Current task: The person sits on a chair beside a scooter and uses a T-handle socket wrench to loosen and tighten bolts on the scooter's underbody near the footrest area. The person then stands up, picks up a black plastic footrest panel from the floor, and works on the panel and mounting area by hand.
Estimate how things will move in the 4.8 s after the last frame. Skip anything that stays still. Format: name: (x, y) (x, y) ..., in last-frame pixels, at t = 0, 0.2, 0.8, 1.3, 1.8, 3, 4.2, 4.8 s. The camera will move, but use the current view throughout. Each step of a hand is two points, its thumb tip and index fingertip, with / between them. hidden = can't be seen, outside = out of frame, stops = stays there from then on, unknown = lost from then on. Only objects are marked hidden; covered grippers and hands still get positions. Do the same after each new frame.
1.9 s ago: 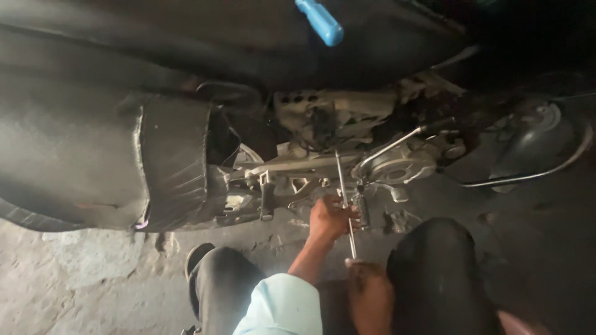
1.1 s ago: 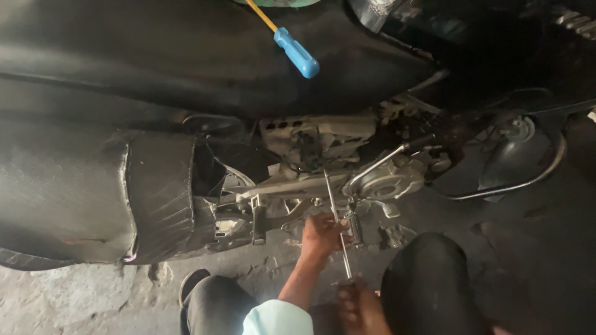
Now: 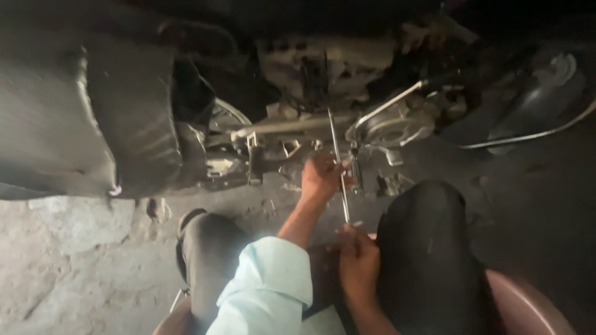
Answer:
T-handle socket wrench: (339, 167) (337, 169) (336, 163) (338, 164) (336, 165) (344, 167) (343, 146) (325, 166)
left hand: (345, 162)/(337, 156) (343, 163)/(342, 162) (344, 164)/(348, 166) (346, 165)/(348, 167) (346, 166)/(347, 169) (350, 187)/(352, 177) (347, 146)/(353, 130) (330, 174)/(331, 154)
right hand: (345, 230)/(336, 229) (358, 222)/(339, 227) (335, 225)/(357, 210) (364, 212)/(338, 221) (336, 235)/(349, 207) (324, 219)/(343, 198) (352, 188)/(341, 190) (328, 209)/(326, 204)

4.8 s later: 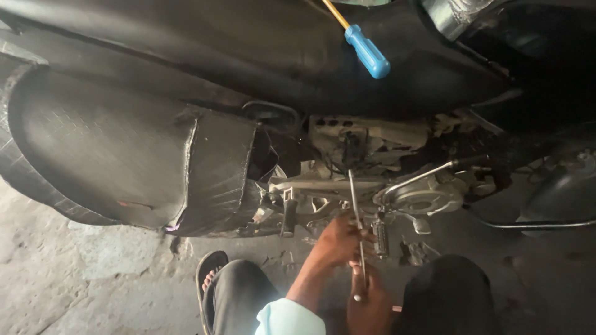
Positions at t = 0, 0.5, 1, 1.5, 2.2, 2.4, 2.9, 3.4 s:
left hand: (363, 235)/(364, 215) (351, 234)/(361, 209) (351, 231)/(355, 209) (350, 229)/(355, 210) (354, 220)/(362, 211) (355, 220)/(364, 211) (348, 226)/(350, 209) (363, 226)/(363, 204)
right hand: (359, 268)/(356, 262) (348, 266)/(353, 259) (342, 266)/(347, 259) (337, 268)/(352, 251) (358, 259)/(359, 254) (352, 266)/(356, 257) (340, 266)/(335, 267) (352, 285)/(355, 275)

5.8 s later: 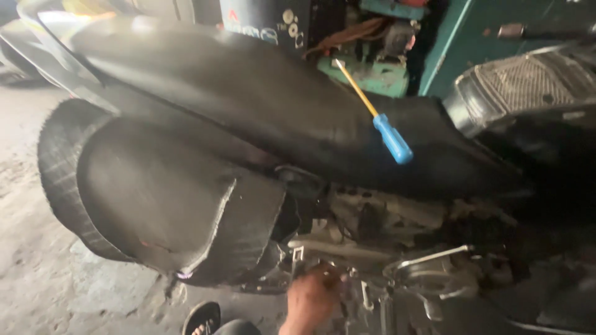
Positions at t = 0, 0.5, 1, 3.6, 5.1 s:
black plastic side panel: hidden hidden hidden (386, 270) (400, 236)

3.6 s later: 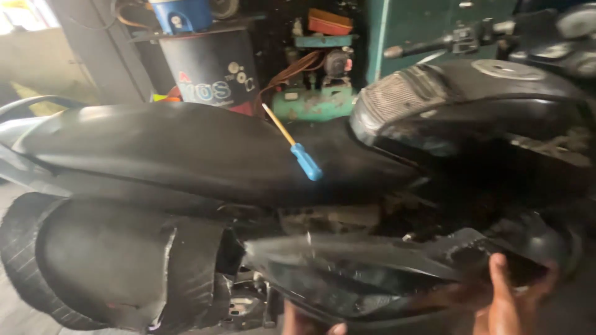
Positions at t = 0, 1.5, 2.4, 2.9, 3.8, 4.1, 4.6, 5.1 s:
black plastic side panel: (396, 277) (412, 241) (402, 242) (406, 241) (406, 247) (407, 251) (408, 259) (405, 262)
chrome kick-start lever: hidden hidden hidden hidden (477, 268) (475, 300) (468, 322) (474, 324)
right hand: (495, 255)/(535, 256) (476, 252)/(503, 239) (442, 275)/(462, 260) (405, 288)/(399, 300) (501, 268)/(495, 267) (505, 294)/(495, 300) (494, 331)/(482, 328) (491, 327)/(485, 322)

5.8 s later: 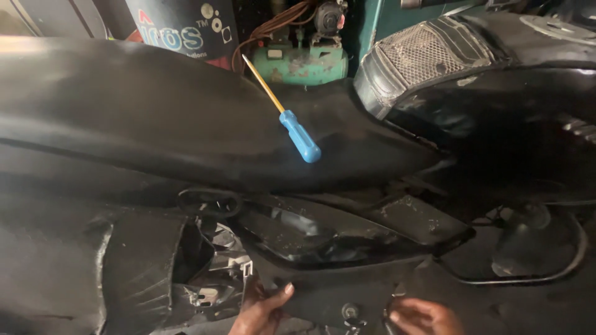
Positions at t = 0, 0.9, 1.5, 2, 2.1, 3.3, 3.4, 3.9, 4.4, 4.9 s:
black plastic side panel: (346, 261) (405, 289) (346, 243) (349, 223) (349, 221) (338, 220) (337, 222) (332, 222) (336, 221) (338, 219)
chrome kick-start lever: (391, 321) (375, 303) (365, 291) stops
left hand: (291, 287)/(276, 262) (280, 314)/(298, 291) (278, 241)/(274, 228) (279, 236)/(267, 221) (274, 230)/(264, 220) (256, 221)/(242, 215) (271, 222)/(238, 207) (291, 237)/(236, 210) (302, 245)/(262, 222) (304, 243)/(265, 216)
right hand: (392, 313)/(398, 304) (461, 312)/(456, 306) (410, 243)/(412, 236) (425, 230)/(422, 236) (424, 229)/(425, 243) (391, 213)/(398, 209) (392, 212)/(395, 213) (392, 205)/(398, 203) (397, 211)/(404, 207) (402, 212)/(409, 204)

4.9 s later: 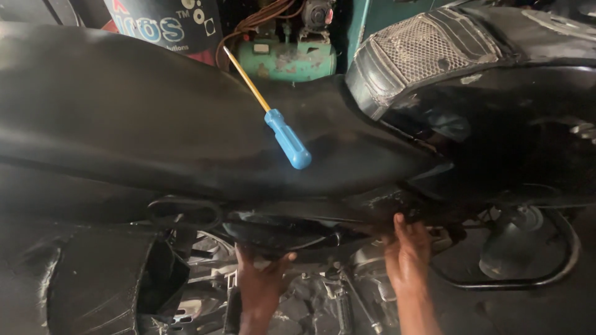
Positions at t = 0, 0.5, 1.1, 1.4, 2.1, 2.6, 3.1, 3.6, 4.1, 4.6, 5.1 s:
left hand: (294, 256)/(252, 226) (294, 256)/(258, 232) (296, 259)/(260, 237) (297, 256)/(258, 232) (293, 262)/(256, 235) (296, 259)/(257, 230) (295, 258)/(254, 229) (299, 261)/(261, 235) (296, 258)/(265, 234) (296, 256)/(257, 231) (298, 254)/(257, 227)
right hand: (398, 220)/(405, 210) (401, 215)/(406, 207) (405, 219)/(412, 224) (404, 217)/(410, 218) (407, 218)/(412, 206) (407, 218)/(416, 199) (409, 219)/(419, 214) (413, 215)/(423, 203) (410, 215)/(418, 209) (404, 221)/(410, 212) (407, 213)/(412, 215)

